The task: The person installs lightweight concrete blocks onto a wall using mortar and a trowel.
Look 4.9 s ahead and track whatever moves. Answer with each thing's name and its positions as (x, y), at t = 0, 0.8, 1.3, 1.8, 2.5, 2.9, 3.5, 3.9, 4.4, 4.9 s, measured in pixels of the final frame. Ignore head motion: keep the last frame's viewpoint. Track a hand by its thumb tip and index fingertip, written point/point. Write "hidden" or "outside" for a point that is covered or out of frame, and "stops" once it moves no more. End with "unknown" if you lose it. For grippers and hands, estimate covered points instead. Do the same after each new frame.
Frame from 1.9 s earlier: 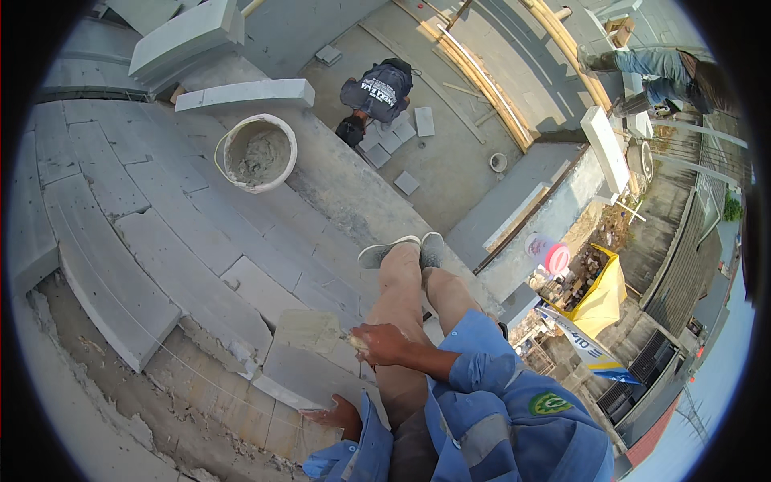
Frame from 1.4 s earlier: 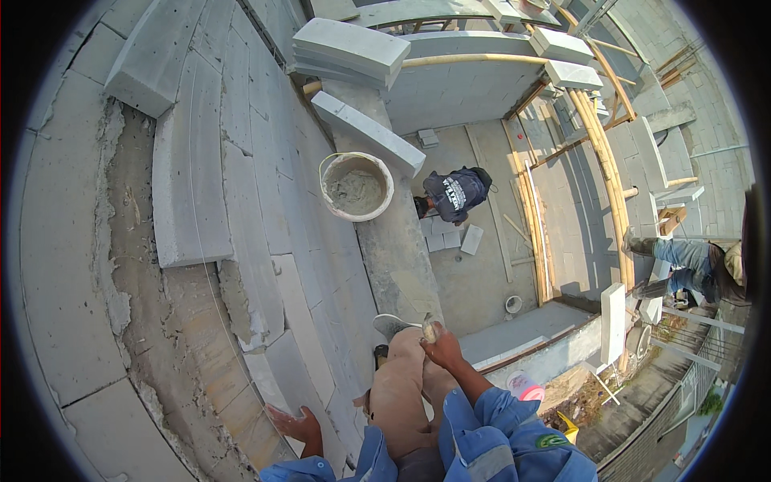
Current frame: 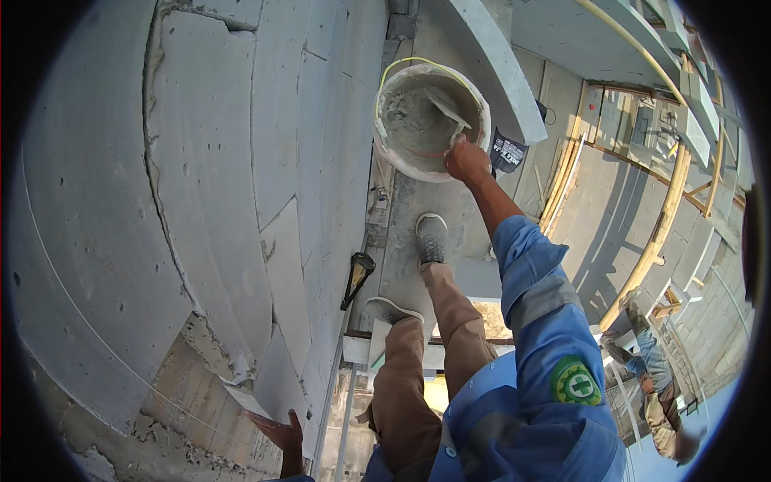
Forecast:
steel trowel with wooden handle: (453, 118) (461, 161) (381, 276) (300, 324) (274, 293) (321, 326) (448, 119) (425, 152) (442, 177) (374, 354)
left hand: (288, 413)/(247, 413) (291, 410)/(252, 414) (294, 400)/(254, 404) (294, 395)/(253, 396) (294, 393)/(254, 396) (294, 394)/(255, 398) (287, 405)/(253, 412) (285, 410)/(251, 417) (290, 405)/(253, 412) (291, 400)/(253, 405)
right hand: (448, 161)/(458, 145) (475, 181)/(477, 181) (425, 335)/(414, 306) (340, 343)/(324, 338) (327, 312)/(287, 305) (369, 350)/(351, 333) (453, 153)/(462, 144) (439, 173)/(442, 172) (469, 227)/(462, 214) (415, 398)/(405, 372)

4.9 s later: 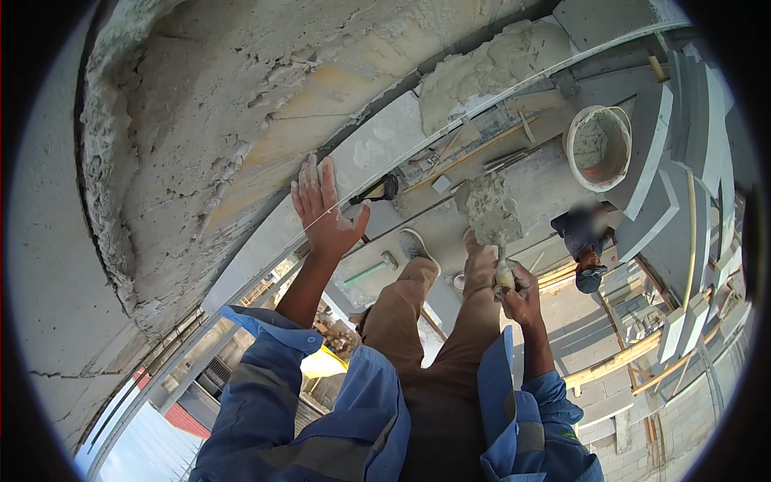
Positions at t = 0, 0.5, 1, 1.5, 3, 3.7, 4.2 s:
steel trowel with wooden handle: (496, 227) (449, 169) (438, 209) (482, 140) (366, 245) (365, 254) (428, 193)
left hand: (360, 203)/(323, 164) (321, 247)/(286, 220) (298, 247)/(264, 225) stops
right hand: (503, 291)/(498, 264) (435, 222)/(450, 202) (433, 252)/(448, 237) (486, 196)/(494, 170) (342, 295)/(350, 278) (373, 297)/(381, 277) (433, 244)/(442, 222)

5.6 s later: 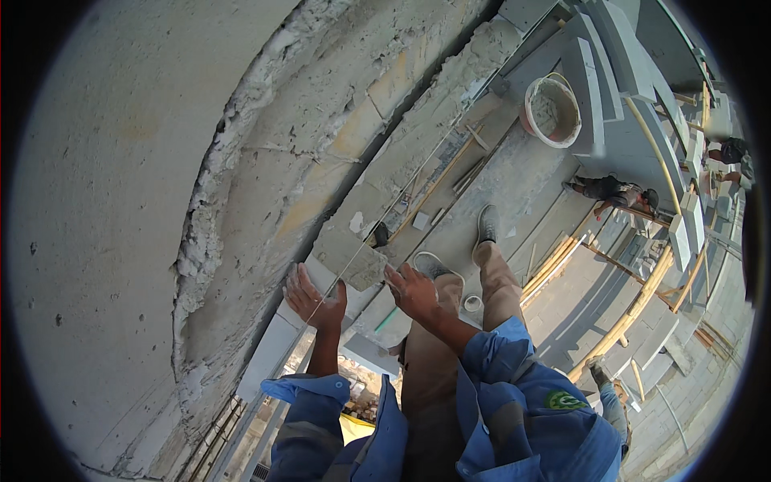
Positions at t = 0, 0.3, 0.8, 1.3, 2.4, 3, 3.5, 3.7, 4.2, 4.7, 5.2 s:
steel trowel with wooden handle: (360, 264) (389, 265) (366, 253) (432, 184) (391, 232) (487, 115) (519, 100) (535, 127) (467, 164) (403, 215) (402, 273)
right hand: (392, 289)/(382, 268) (418, 297)/(412, 276) (392, 291)/(395, 267) (460, 220)/(458, 197) (416, 274)/(417, 249) (486, 163)/(494, 149) (526, 136)/(531, 123) (534, 161)/(539, 153) (471, 212)/(476, 198) (415, 247)/(420, 232) (422, 295)/(421, 277)

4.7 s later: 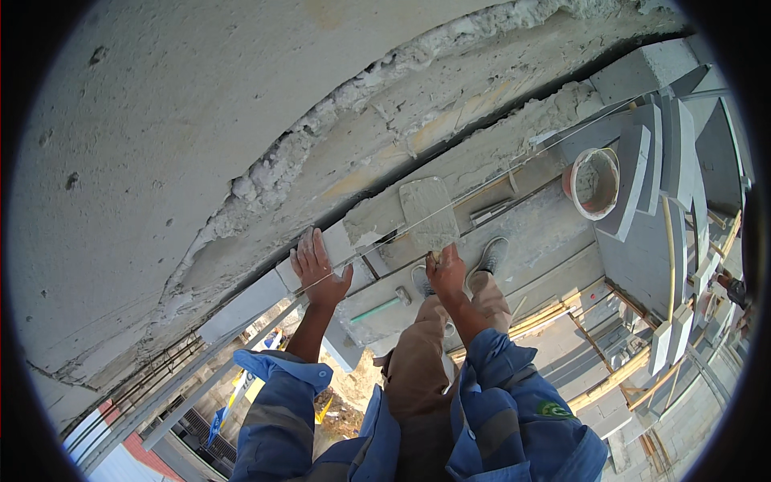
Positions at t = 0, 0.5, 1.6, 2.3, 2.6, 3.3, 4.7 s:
steel trowel with wooden handle: (430, 223) (406, 276) (536, 273) (570, 213) (592, 204) (580, 200) (622, 131)
left hand: (346, 266)/(315, 231) (348, 265)/(317, 231) (341, 267)/(309, 234) (470, 175)/(463, 168) (380, 241)/(368, 239) (453, 200)/(440, 201) (554, 176)/(556, 161)
right hand: (429, 257)/(439, 245) (416, 304)/(422, 287) (522, 301)/(533, 299) (562, 241)/(567, 240) (587, 214)/(590, 216) (581, 218)/(584, 220) (654, 167)/(645, 158)

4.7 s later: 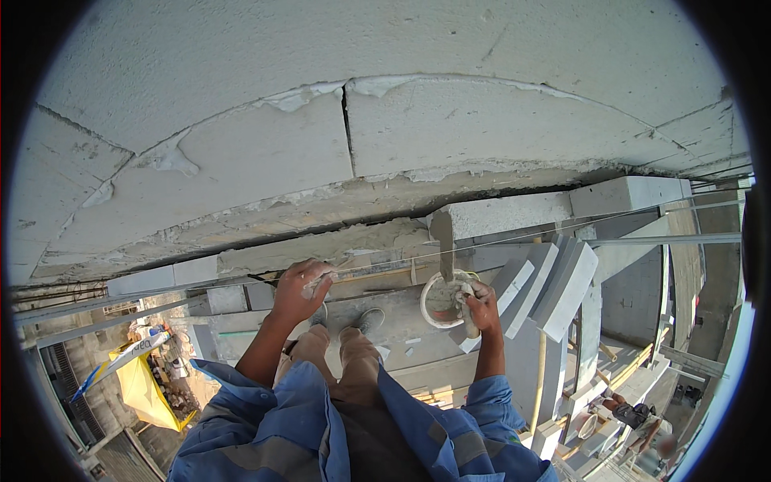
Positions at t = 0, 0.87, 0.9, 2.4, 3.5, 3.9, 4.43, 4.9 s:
steel trowel with wooden handle: (448, 263) (441, 294) (439, 295) (437, 314) (434, 309) stops
light grey concrete block: (504, 293) (504, 293) (504, 293) (504, 293) (504, 293) (508, 296) (510, 303) (490, 368)
left hand: (326, 279)/(332, 270) (336, 284)/(339, 274) (337, 285)/(340, 274) (381, 256)/(388, 252) (452, 200)/(447, 186) (508, 167)/(496, 157) (513, 179)/(500, 164) (519, 208)/(521, 204)
right hand: (465, 298)/(458, 289) (456, 306)/(451, 303) (456, 311)/(451, 308) (427, 321)/(433, 323) (420, 350)/(420, 354) (478, 303)/(492, 312) (479, 324)/(499, 328) (455, 402)/(485, 399)

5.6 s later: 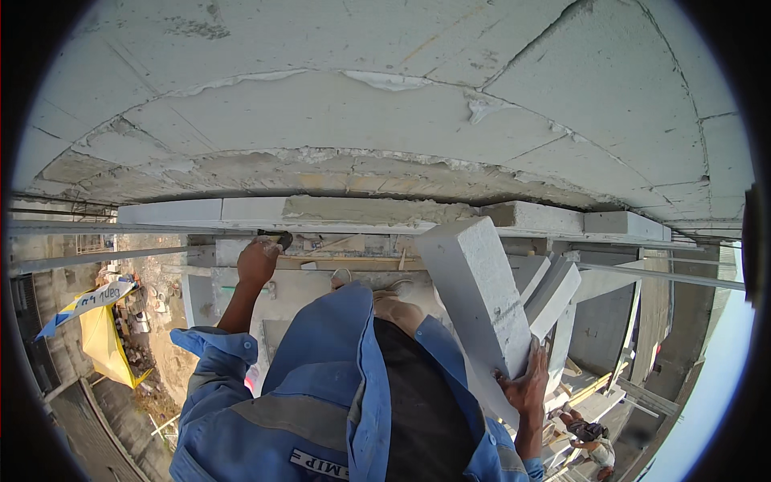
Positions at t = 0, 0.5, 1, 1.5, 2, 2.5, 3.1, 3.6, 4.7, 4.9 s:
light grey concrete block: (479, 301) (342, 207) (352, 199) (356, 200) stops
left hand: (279, 250)/(271, 246) (247, 213)/(261, 202) (274, 201)/(280, 194) (294, 199)/(291, 202) (301, 192)/(294, 194) (303, 190)/(295, 192) (304, 193)/(291, 198) (305, 193)/(291, 201) (307, 206)/(295, 204) (308, 208)/(295, 207)
right hand: (499, 375)/(535, 340) (433, 244)/(416, 188) (423, 215)/(398, 177) (425, 215)/(398, 182) (427, 215)/(401, 178) (427, 216)/(400, 177) (426, 218)/(400, 179) (426, 218)/(405, 178) stops

